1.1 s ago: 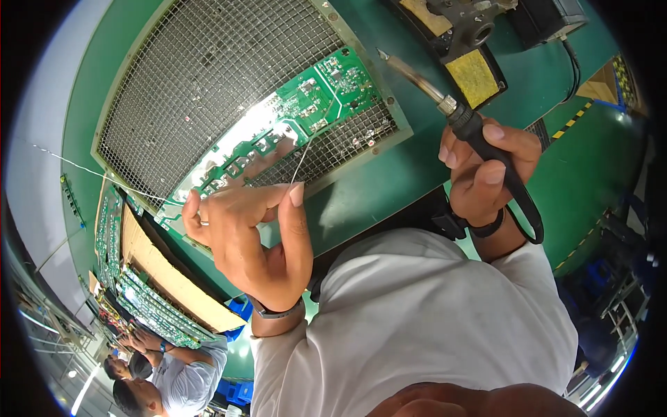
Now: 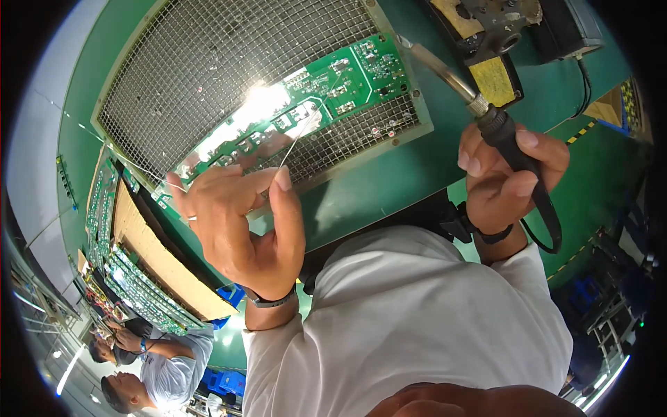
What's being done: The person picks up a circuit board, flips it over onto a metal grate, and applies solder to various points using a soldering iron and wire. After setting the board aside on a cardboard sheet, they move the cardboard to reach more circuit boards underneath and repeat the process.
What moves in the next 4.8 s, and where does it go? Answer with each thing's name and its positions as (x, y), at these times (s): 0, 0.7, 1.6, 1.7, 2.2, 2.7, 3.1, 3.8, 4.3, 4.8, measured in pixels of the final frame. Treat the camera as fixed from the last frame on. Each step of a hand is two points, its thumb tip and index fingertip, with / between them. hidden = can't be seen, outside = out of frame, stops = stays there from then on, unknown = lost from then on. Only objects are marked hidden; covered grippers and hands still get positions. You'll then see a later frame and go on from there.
black-handled soldering iron: (494, 123) (457, 126) (454, 124) (454, 126) (456, 126) (423, 162) (410, 154) (410, 148) (408, 148) (426, 150)
thin silver solder wire: (279, 169) (262, 177) (279, 160) (277, 159) (270, 184) (267, 178) (267, 175) (270, 171) (266, 176) (273, 173)
left hand: (281, 174)/(276, 175) (263, 181)/(257, 186) (282, 167)/(275, 169) (280, 167)/(271, 170) (270, 188)/(264, 192) (265, 182)/(258, 190) (270, 181)/(260, 185) stops
right hand: (513, 193)/(517, 124) (483, 196)/(485, 127) (477, 197)/(484, 129) (478, 198)/(484, 129) (489, 196)/(487, 123) (453, 245)/(457, 164) (438, 232)/(439, 154) (437, 229)/(437, 150) (438, 226)/(439, 147) (450, 230)/(460, 151)

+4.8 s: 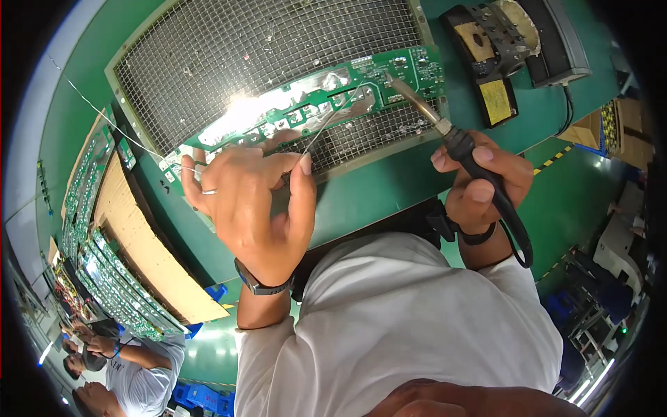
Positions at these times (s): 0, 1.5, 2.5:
long green circuit board: (314, 100) (300, 104) (284, 119)
black-handled soldering iron: (457, 142) (411, 151) (392, 159)
thin silver solder wire: (303, 154) (266, 181) (256, 182)
left hand: (297, 163)/(292, 164) (264, 187)/(254, 190) (256, 193)/(245, 187)
right hand: (478, 208)/(483, 145) (426, 205)/(434, 159) (430, 230)/(418, 157)

